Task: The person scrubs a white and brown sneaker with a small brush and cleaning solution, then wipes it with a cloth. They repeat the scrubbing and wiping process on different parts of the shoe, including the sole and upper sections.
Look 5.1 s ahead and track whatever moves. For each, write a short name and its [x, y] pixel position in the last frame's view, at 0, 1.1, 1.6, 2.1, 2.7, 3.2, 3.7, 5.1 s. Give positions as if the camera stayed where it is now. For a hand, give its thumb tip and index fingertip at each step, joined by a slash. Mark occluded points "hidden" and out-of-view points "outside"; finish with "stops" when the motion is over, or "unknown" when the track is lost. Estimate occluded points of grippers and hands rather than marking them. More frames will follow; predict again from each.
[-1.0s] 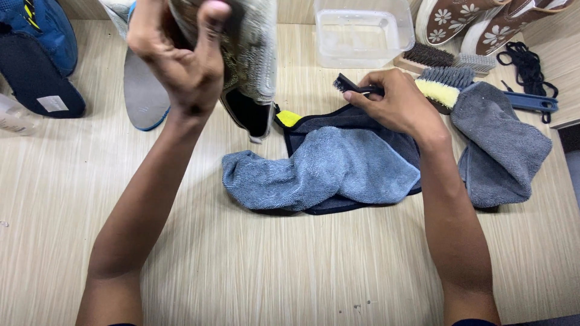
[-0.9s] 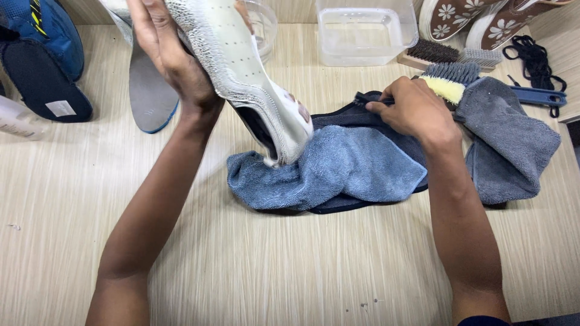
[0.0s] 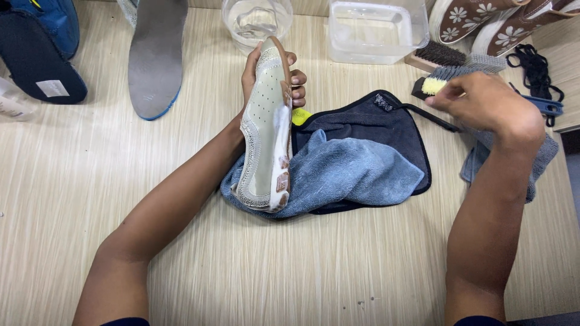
white and brown sneaker: [267, 127] [267, 143] [273, 126] [276, 130] [276, 130] [319, 64] [313, 53] [292, 53]
light blue microfiber cloth: [331, 177] [301, 130] [280, 157] [279, 198] [294, 202] [342, 122] [331, 144] [331, 129]
left hand: [260, 44]/[288, 66] [276, 47]/[306, 75] [263, 55]/[295, 75] [265, 52]/[298, 73] [261, 56]/[293, 77] [300, 63]/[305, 44] [306, 66]/[302, 40] [288, 73]/[320, 67]
right hand: [422, 109]/[437, 111] [293, 109]/[294, 72] [281, 165]/[275, 152] [274, 207]/[279, 187] [276, 203]/[295, 177] [310, 142]/[330, 88] [300, 164]/[301, 163] [304, 144]/[294, 137]

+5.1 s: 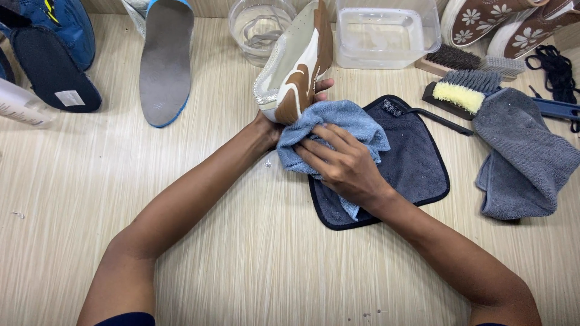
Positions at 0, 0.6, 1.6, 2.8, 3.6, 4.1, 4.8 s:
white and brown sneaker: [297, 63] [295, 68] [305, 100] [292, 82] [286, 85] [297, 102] [286, 96]
light blue microfiber cloth: [333, 140] [331, 134] [385, 156] [373, 166] [371, 166] [370, 167] [366, 160]
left hand: [294, 83]/[326, 76] [299, 87]/[321, 81] [276, 94]/[276, 118] [238, 90]/[282, 90] [207, 85]/[238, 79] [318, 133]/[312, 78] [308, 114]/[293, 80]
right hand: [307, 155]/[297, 148] [315, 139]/[305, 114] [381, 100]/[373, 69] [364, 116]/[375, 83] [356, 118]/[366, 88] [347, 122]/[353, 92] [308, 182]/[306, 174]

